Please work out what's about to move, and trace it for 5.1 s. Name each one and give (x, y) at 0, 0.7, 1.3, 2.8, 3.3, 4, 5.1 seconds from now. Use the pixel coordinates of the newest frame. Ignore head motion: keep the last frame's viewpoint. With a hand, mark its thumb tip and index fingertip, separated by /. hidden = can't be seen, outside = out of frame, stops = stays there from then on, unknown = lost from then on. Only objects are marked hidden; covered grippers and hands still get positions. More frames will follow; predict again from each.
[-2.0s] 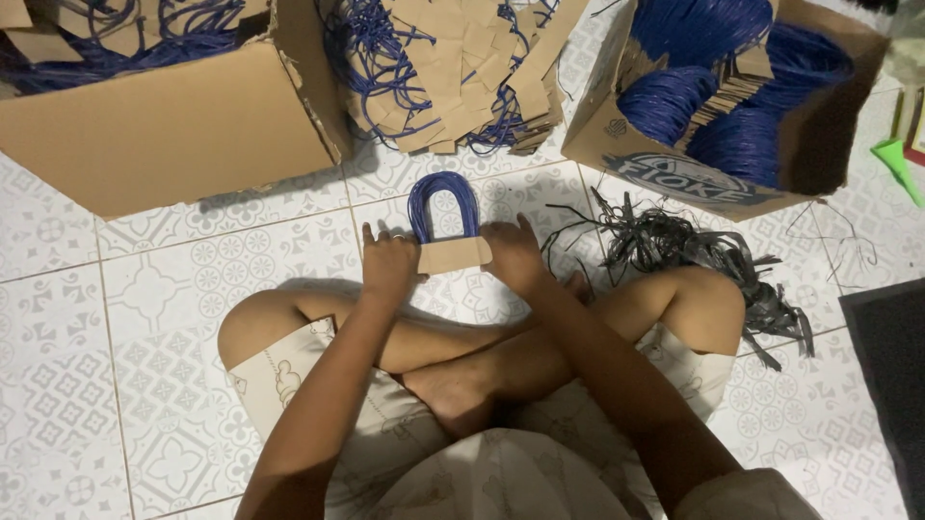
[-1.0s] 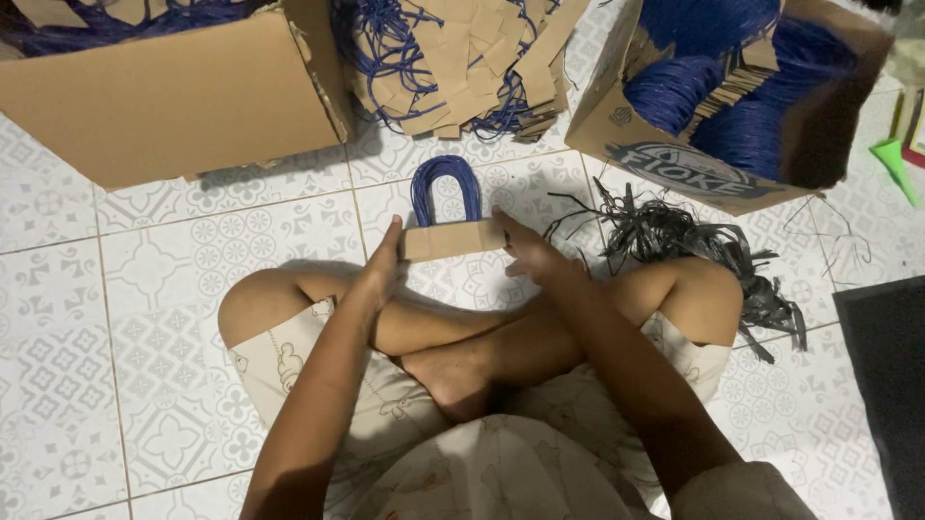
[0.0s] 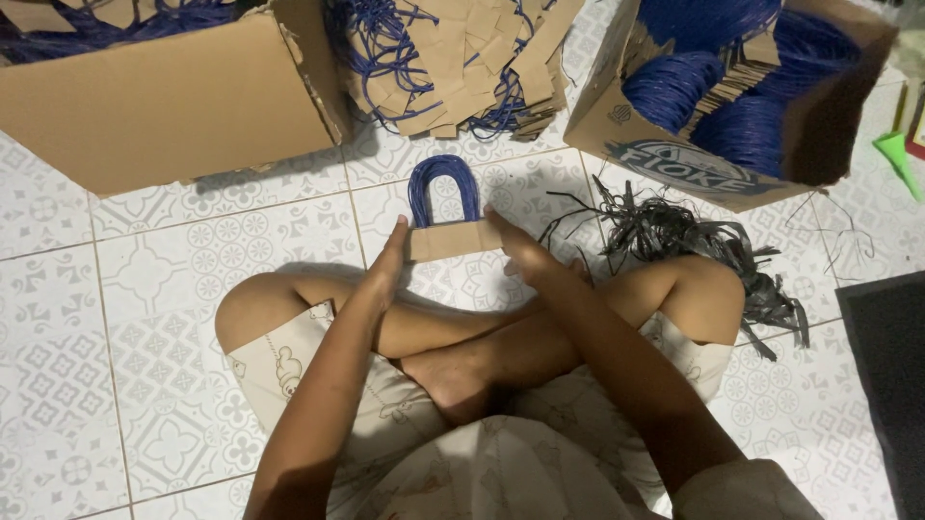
left hand: (401, 205)/(396, 228) (396, 208)/(392, 231) (396, 207)/(398, 228) (405, 205)/(397, 229) (403, 202)/(397, 227) (449, 258)/(391, 198) (425, 257)/(405, 228)
right hand: (489, 201)/(503, 226) (494, 197)/(511, 226) (502, 190)/(508, 221) (499, 199)/(508, 231) (496, 194)/(511, 224) (476, 223)/(514, 174) (481, 257)/(481, 216)

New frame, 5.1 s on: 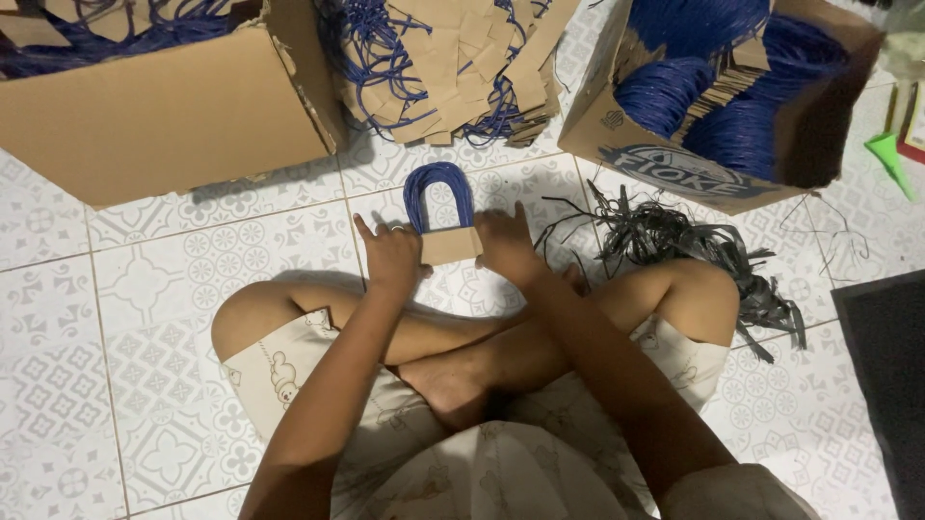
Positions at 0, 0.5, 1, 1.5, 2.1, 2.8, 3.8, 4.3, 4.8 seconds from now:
left hand: (424, 267)/(403, 238) (423, 268)/(403, 235) (419, 266)/(402, 235) (418, 269)/(401, 233) (435, 239)/(371, 202) (394, 215)/(400, 237) (404, 206)/(397, 233) stops
right hand: (479, 265)/(479, 224) (485, 256)/(480, 228) (483, 250)/(479, 224) (483, 252)/(478, 228) (482, 213)/(509, 175) (489, 196)/(497, 226) (486, 194)/(493, 225) stops

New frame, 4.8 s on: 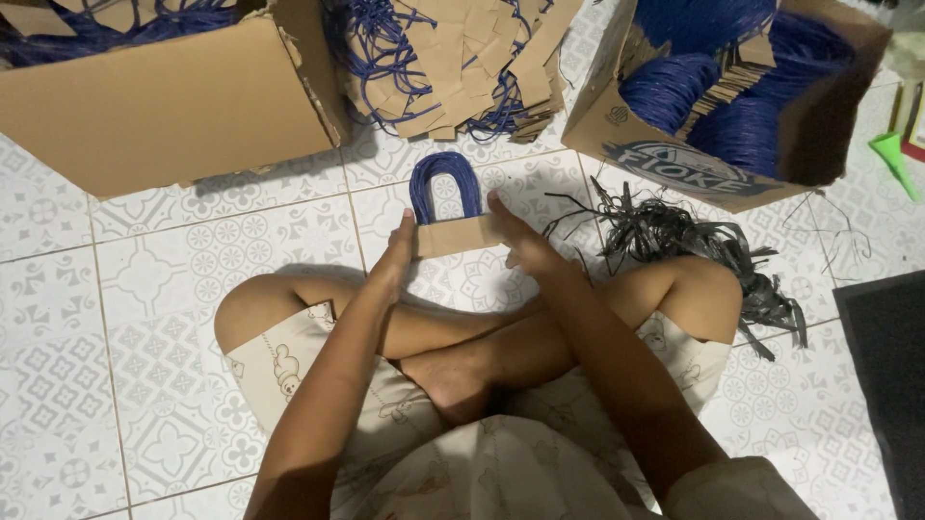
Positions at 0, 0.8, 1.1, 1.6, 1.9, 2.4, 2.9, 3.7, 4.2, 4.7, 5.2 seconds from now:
blue cord handle with cardboard strip: hidden hidden (466, 91) (469, 83) (465, 128) (449, 212) (450, 220) (463, 219) (469, 217) (453, 220) hidden
left hand: (404, 206)/(396, 232) (405, 191)/(391, 178) (406, 197)/(402, 180) (411, 199)/(410, 183) (418, 203)/(390, 167) (432, 240)/(428, 215) (422, 230)/(410, 207) (437, 230)/(438, 219) (437, 232)/(437, 218) (426, 224)/(421, 212) (448, 270)/(412, 213)
right hand: (492, 188)/(497, 217) (497, 162)/(505, 147) (476, 146)/(464, 116) (493, 114)/(491, 117) (516, 155)/(516, 140) (499, 224)/(503, 209) (489, 227)/(488, 209) (490, 209)/(488, 212) (506, 191)/(502, 198) (489, 228)/(489, 210) (489, 252)/(489, 202)

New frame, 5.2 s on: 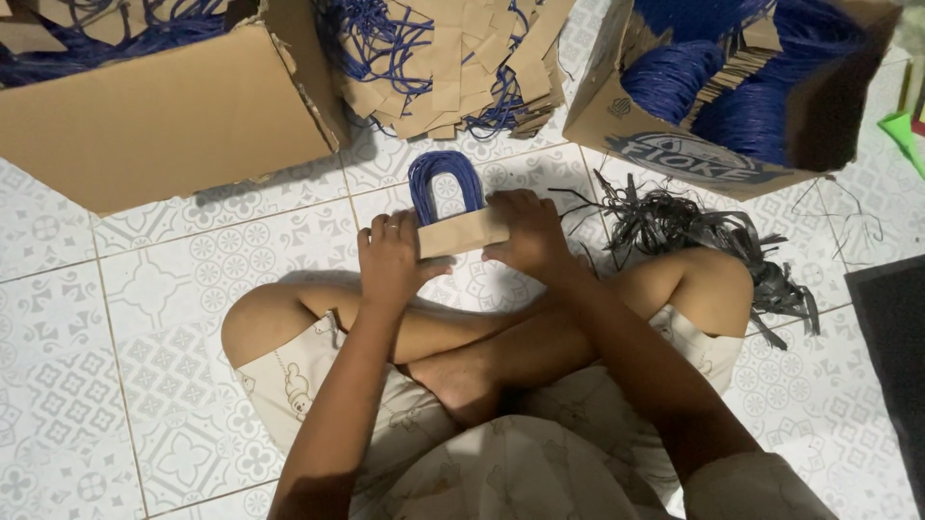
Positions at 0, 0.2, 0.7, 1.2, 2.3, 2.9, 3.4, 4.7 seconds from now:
blue cord handle with cardboard strip: (447, 71) (447, 71) (447, 71) (447, 71) (454, 78) (465, 168) (457, 226) hidden
left hand: (449, 271)/(410, 215) (434, 266)/(413, 235) (433, 268)/(413, 232) (470, 286)/(456, 235) (467, 117)/(430, 77) (436, 222)/(445, 183) (429, 261)/(433, 240) (434, 270)/(432, 239)
right hand: (490, 251)/(488, 201) (492, 242)/(495, 214) (492, 254)/(489, 214) (482, 270)/(476, 241) (476, 112)/(476, 95) (519, 180)/(518, 141) (499, 246)/(500, 211) (492, 257)/(485, 222)

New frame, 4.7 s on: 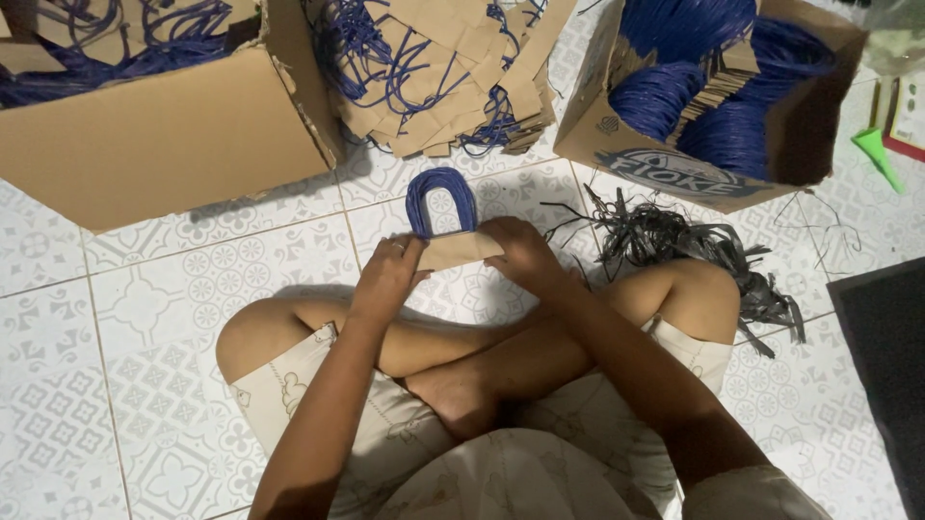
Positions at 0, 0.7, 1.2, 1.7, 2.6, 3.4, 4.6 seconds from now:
blue cord handles with cardboard strips, small bunch: hidden hidden (434, 28) (440, 34) (455, 31) (448, 211) (451, 232)
left hand: (427, 274)/(425, 243) (413, 240)/(389, 218) (394, 235)/(388, 220) (388, 233)/(387, 219) (393, 209)/(393, 195) (415, 221)/(410, 198) (432, 249)/(417, 222)
right hand: (484, 261)/(476, 226) (479, 226)/(483, 192) (463, 82)/(468, 59) (465, 79)/(483, 45) (481, 60)/(488, 41) (470, 238)/(453, 225) (456, 253)/(440, 235)

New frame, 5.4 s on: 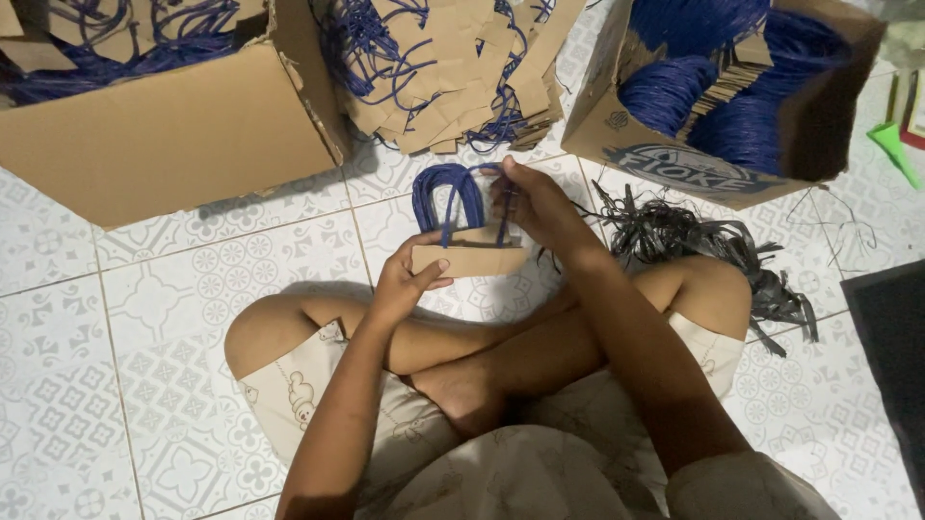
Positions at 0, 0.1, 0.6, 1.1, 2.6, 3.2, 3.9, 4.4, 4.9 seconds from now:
blue cord handles with cardboard strips, small bunch: (470, 244) (471, 243) (458, 228) (451, 228) hidden hidden hidden hidden hidden
left hand: (444, 262)/(440, 233) (444, 261)/(441, 234) (424, 250)/(421, 231) (425, 244)/(413, 223) (443, 269)/(446, 230) (439, 269)/(443, 236) (423, 270)/(438, 225) (422, 262)/(440, 235) (466, 270)/(407, 191)
right hand: (506, 155)/(487, 172) (506, 163)/(500, 173) (491, 235)/(488, 221) (483, 251)/(484, 225) (490, 259)/(486, 225) (462, 283)/(454, 263) (482, 274)/(479, 226) (495, 255)/(486, 232) (483, 238)/(500, 176)

